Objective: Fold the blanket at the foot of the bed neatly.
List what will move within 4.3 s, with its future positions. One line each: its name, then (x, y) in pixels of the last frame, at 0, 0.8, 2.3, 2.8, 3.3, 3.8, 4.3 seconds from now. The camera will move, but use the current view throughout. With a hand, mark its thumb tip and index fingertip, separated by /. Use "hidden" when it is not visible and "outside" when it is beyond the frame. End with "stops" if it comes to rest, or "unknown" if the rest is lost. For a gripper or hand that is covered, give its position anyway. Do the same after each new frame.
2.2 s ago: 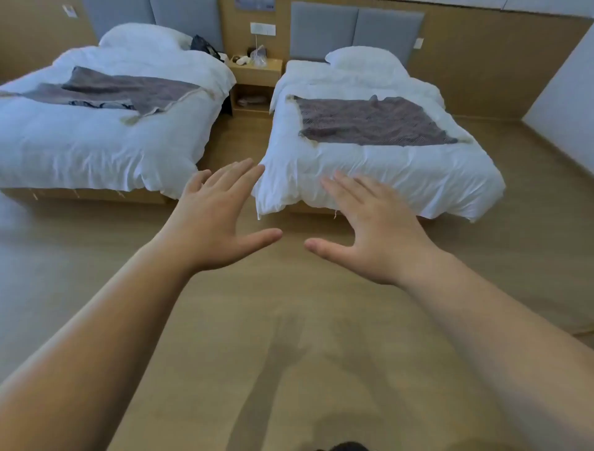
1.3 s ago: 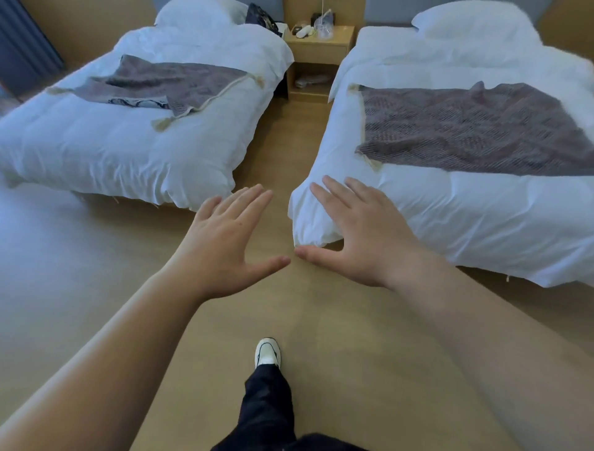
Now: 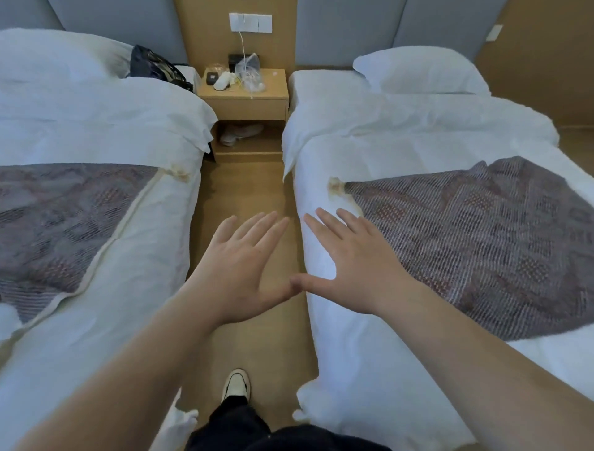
patterned knit blanket with tassels: (492, 242) (492, 242) (406, 260) (406, 254) (398, 255) (389, 239) (411, 259)
left hand: (306, 278)/(284, 218) (385, 165)/(395, 147) (337, 179)/(341, 187) (330, 175)/(336, 181) (328, 179)/(333, 182) (308, 170)/(306, 174) (336, 182)/(336, 183)
right hand: (294, 275)/(306, 210) (384, 154)/(407, 142) (343, 184)/(344, 190) (337, 177)/(339, 183) (332, 184)/(333, 184) (315, 175)/(312, 179) (341, 189)/(346, 188)

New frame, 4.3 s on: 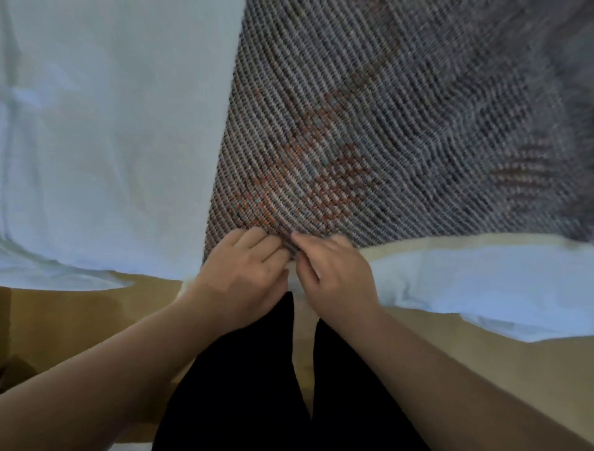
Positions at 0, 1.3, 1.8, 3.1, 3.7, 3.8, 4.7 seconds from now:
patterned knit blanket with tassels: (408, 116) outside outside outside outside outside (565, 25)
left hand: (283, 268)/(278, 263) (579, 249)/(556, 247) (563, 336)/(538, 339) outside outside outside (430, 156)/(391, 149)
right hand: (303, 255)/(294, 234) (577, 255)/(579, 257) (551, 353)/(562, 349) outside outside outside (421, 179)/(415, 129)

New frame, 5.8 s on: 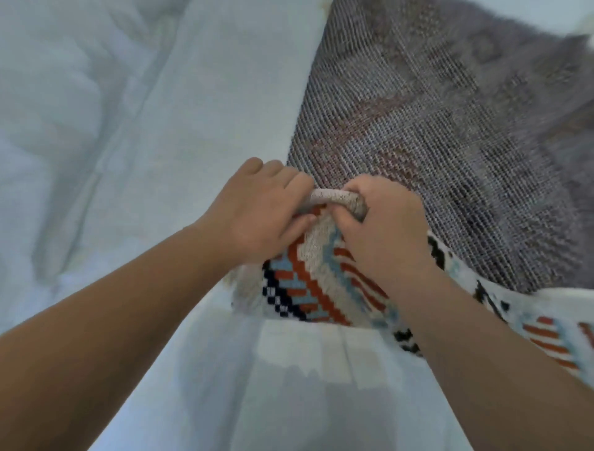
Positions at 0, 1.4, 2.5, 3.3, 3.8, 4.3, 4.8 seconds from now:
patterned knit blanket with tassels: (455, 172) (391, 217) (321, 448) (356, 335) (391, 232) (347, 169) (324, 162)
left hand: (318, 214)/(299, 199) (274, 265)/(274, 276) outside (172, 397)/(166, 400) (221, 149)/(221, 140) (248, 69)/(236, 38) (264, 66)/(262, 54)
right hand: (332, 197)/(341, 202) (271, 279)/(284, 235) outside (191, 411)/(200, 412) (266, 157)/(272, 174) (279, 68)/(288, 85) (264, 61)/(267, 70)

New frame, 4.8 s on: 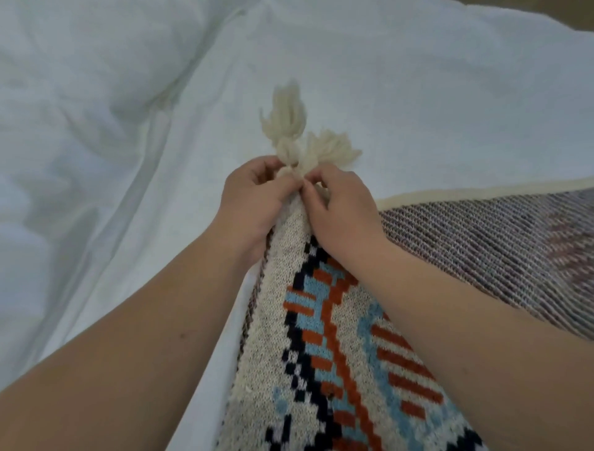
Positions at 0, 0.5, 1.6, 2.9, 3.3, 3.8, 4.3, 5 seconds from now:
patterned knit blanket with tassels: (408, 335) (395, 335) (385, 343) outside outside outside outside outside
left hand: (301, 184)/(299, 171) (293, 171)/(295, 178) (266, 162)/(271, 166) outside/(256, 450) outside outside outside outside
right hand: (301, 178)/(302, 185) (284, 176)/(278, 173) (247, 175)/(253, 186) outside/(263, 390) outside outside outside outside

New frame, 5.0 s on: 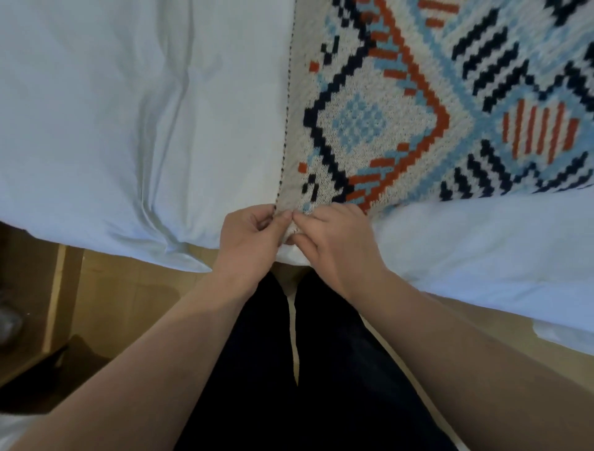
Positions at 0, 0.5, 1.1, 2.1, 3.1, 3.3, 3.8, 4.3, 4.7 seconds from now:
patterned knit blanket with tassels: (445, 102) (425, 132) (529, 128) (520, 88) outside outside outside outside outside
left hand: (287, 215)/(297, 221) (224, 267)/(217, 247) (553, 231)/(550, 200) (582, 181)/(557, 172) outside outside outside outside outside
right hand: (294, 232)/(299, 220) (261, 288)/(256, 261) (563, 246)/(564, 216) (582, 172)/(586, 179) outside outside outside outside outside

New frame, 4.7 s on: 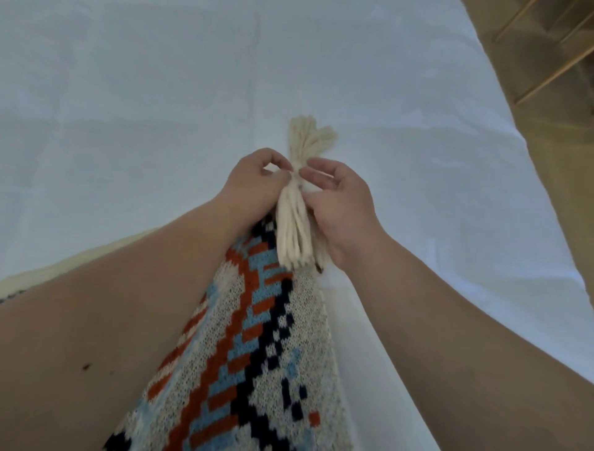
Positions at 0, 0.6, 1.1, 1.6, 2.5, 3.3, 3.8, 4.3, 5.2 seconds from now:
patterned knit blanket with tassels: (213, 353) (221, 350) (196, 347) (156, 375) outside outside outside outside outside
left hand: (283, 177)/(293, 176) (296, 184)/(297, 183) (272, 267)/(269, 229) (235, 253)/(218, 203) outside/(267, 373) outside outside outside outside
right hand: (293, 196)/(305, 165) (319, 185)/(336, 182) (278, 231)/(287, 190) (276, 189)/(288, 139) (277, 425)/(325, 355) outside outside outside outside

